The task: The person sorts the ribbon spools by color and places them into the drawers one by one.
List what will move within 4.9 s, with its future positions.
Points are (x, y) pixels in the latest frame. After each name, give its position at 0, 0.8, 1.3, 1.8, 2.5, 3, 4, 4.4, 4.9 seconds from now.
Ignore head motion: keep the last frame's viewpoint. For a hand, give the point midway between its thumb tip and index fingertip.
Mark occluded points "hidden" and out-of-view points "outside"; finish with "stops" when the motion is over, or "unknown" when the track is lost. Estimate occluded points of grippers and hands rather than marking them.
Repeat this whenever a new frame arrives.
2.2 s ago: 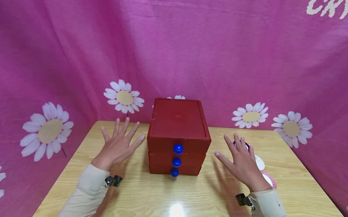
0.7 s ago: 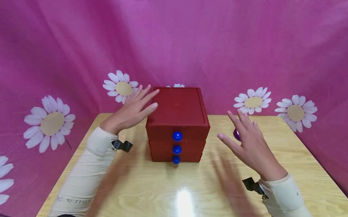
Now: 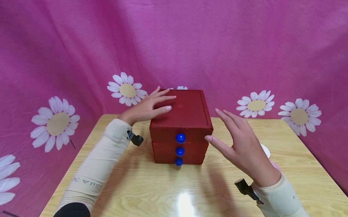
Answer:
top red drawer with blue knob: (181, 135) (181, 135) (181, 136) (181, 136) (181, 143) (182, 147) (182, 155) (182, 157) (182, 160)
left hand: (175, 103) (174, 108) (173, 109) (170, 110) stops
right hand: (212, 125) (183, 141) (178, 141) (179, 139) (179, 146) (180, 151) (180, 161) (181, 164) (182, 168)

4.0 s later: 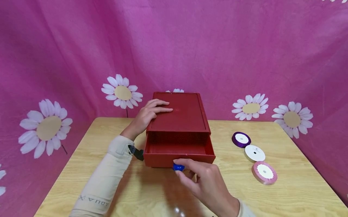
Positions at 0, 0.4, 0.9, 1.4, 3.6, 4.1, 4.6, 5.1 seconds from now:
top red drawer with blue knob: (179, 159) (179, 161) (179, 164) (179, 165) stops
right hand: (178, 165) (178, 169) (179, 173) (183, 176) (252, 169) (258, 166) (259, 167) (261, 166)

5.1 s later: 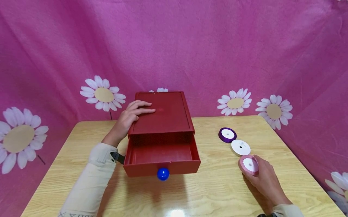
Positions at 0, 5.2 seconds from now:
pink ribbon spool: (249, 165) (182, 146)
right hand: (247, 160) (185, 150)

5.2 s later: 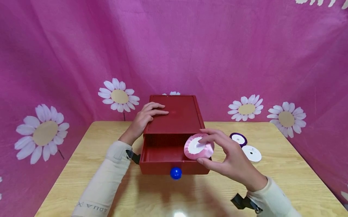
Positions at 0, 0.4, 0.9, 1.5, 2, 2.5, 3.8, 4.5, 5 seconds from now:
top red drawer with blue knob: (176, 166) (176, 166) (176, 166) (176, 166) (176, 166) (176, 166) (176, 167) (176, 162) (177, 157)
pink ribbon spool: (198, 146) (194, 148) (191, 151) (180, 153) stops
right hand: (200, 151) (196, 152) (195, 153) (193, 152) (193, 154) (191, 166) (177, 176) (177, 169) (177, 163)

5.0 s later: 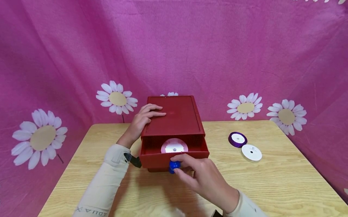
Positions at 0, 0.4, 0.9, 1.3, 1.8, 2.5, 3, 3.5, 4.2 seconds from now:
top red drawer with blue knob: (175, 159) (174, 154) (174, 151) (173, 146) (174, 144) stops
right hand: (176, 165) (175, 159) (175, 155) (175, 152) (174, 148) (174, 146) (175, 145) (179, 147) (179, 156)

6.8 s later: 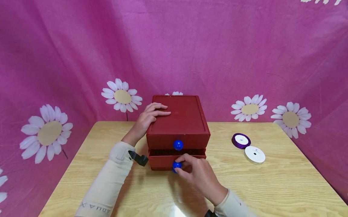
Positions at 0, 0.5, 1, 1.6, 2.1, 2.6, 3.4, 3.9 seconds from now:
middle red drawer with blue knob: (177, 161) (178, 163) (178, 166) (179, 169) (179, 173) (180, 176) (180, 183) (180, 186)
right hand: (178, 165) (178, 168) (178, 171) (179, 175) (180, 179) (179, 184) (179, 193) (179, 197)

